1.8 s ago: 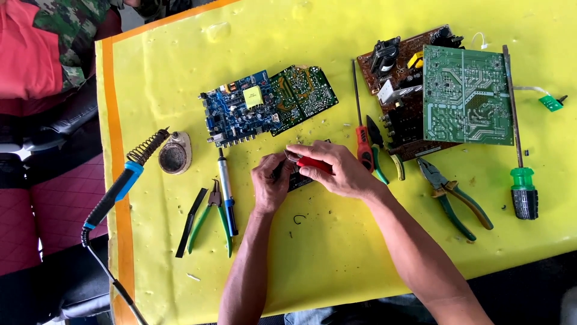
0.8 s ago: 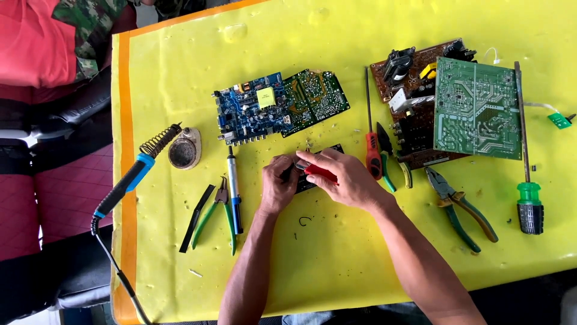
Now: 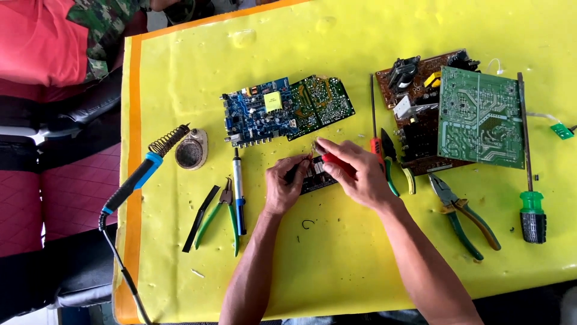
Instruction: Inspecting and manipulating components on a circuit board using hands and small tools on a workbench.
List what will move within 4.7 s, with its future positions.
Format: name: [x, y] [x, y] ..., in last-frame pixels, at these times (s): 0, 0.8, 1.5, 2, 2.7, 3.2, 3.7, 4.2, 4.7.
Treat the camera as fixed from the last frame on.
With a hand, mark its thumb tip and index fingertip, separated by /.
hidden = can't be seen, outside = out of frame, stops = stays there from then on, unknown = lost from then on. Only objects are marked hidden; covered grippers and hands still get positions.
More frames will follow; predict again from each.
red utility knife: [336, 162] [329, 170] [330, 175] [329, 171] [324, 177] [325, 174] [333, 163] [327, 169] [329, 169]
right hand: [326, 165]/[318, 137] [317, 174]/[307, 148] [312, 178]/[302, 146] [312, 172]/[302, 147] [311, 180]/[302, 152] [314, 173]/[303, 150] [327, 165]/[321, 143] [312, 171]/[303, 145] [320, 172]/[313, 145]

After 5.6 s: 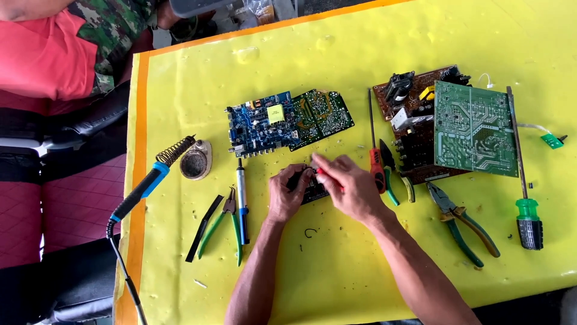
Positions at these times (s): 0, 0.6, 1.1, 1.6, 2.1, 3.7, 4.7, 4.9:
red utility knife: [332, 179] [329, 178] [328, 178] [341, 166] [377, 165] [393, 171] stops
left hand: [310, 173]/[311, 173] [313, 173]/[312, 174] [312, 172]/[311, 174] [312, 171]/[311, 170] [311, 174]/[311, 171] [304, 170]/[306, 165] [311, 169]/[308, 161] [311, 170]/[309, 167]
right hand: [323, 175]/[315, 155] [315, 180]/[306, 155] [321, 174]/[312, 154] [330, 162]/[330, 144] [375, 144]/[372, 130] outside [317, 157]/[315, 154] [317, 159]/[314, 156]

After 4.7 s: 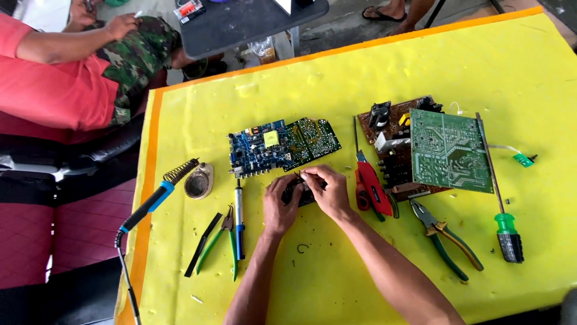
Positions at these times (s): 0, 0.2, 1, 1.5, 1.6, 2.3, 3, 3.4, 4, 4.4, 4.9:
left hand: [300, 185]/[297, 177] [300, 186]/[299, 184] [307, 199]/[297, 187] [294, 206]/[294, 188] [295, 205]/[293, 187] [284, 195]/[284, 190] [294, 194]/[289, 188] [292, 192]/[289, 187] [290, 194]/[289, 186] [296, 194]/[291, 186] [287, 193]/[283, 188]
right hand: [305, 174]/[303, 171] [305, 175]/[303, 172] [313, 201]/[309, 183] [324, 196]/[319, 183] [325, 192]/[320, 181] [324, 186]/[323, 178] [319, 186]/[318, 180] [318, 184]/[319, 179] [316, 182]/[314, 179] [316, 184]/[313, 180] [317, 188]/[314, 179]

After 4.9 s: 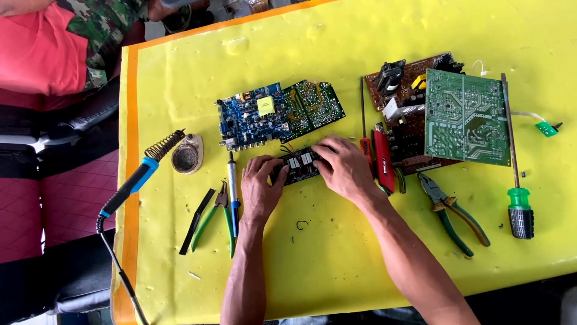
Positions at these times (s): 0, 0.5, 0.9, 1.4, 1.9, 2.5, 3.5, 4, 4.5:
left hand: [285, 167]/[280, 162] [279, 165]/[277, 159] [280, 173]/[281, 160] [294, 173]/[288, 164] [296, 171]/[290, 165] [284, 178]/[283, 163] [276, 179]/[275, 175] [279, 174]/[276, 161] [288, 168]/[282, 157]
right hand: [318, 161]/[314, 151] [316, 157]/[313, 145] [311, 159]/[308, 149] [303, 168]/[301, 162] [314, 163]/[312, 158] [326, 161]/[324, 156] [321, 158]/[319, 157] [318, 155]/[317, 150] [318, 160]/[309, 147]

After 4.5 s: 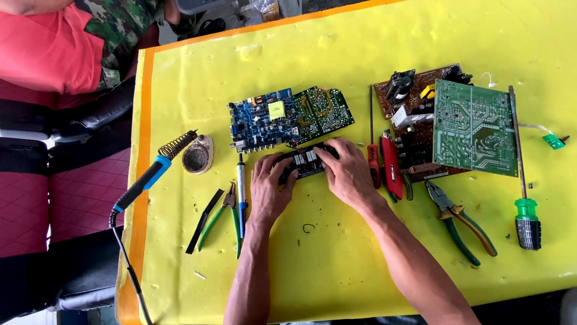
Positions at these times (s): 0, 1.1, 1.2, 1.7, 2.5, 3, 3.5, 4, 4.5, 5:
left hand: [296, 172]/[291, 160] [297, 169]/[300, 158] [296, 170]/[301, 160] [296, 168]/[293, 154] [297, 170]/[291, 162] [297, 171]/[291, 159] [298, 171]/[293, 158] [298, 172]/[296, 155] [298, 173]/[302, 164] [300, 172]/[297, 158]
right hand: [326, 164]/[318, 151] [313, 169]/[309, 159] [313, 169]/[309, 158] [312, 168]/[312, 149] [312, 170]/[315, 147] [313, 169]/[313, 147] [312, 169]/[306, 145] [316, 167]/[313, 153] [314, 171]/[311, 154] [317, 169]/[313, 158]

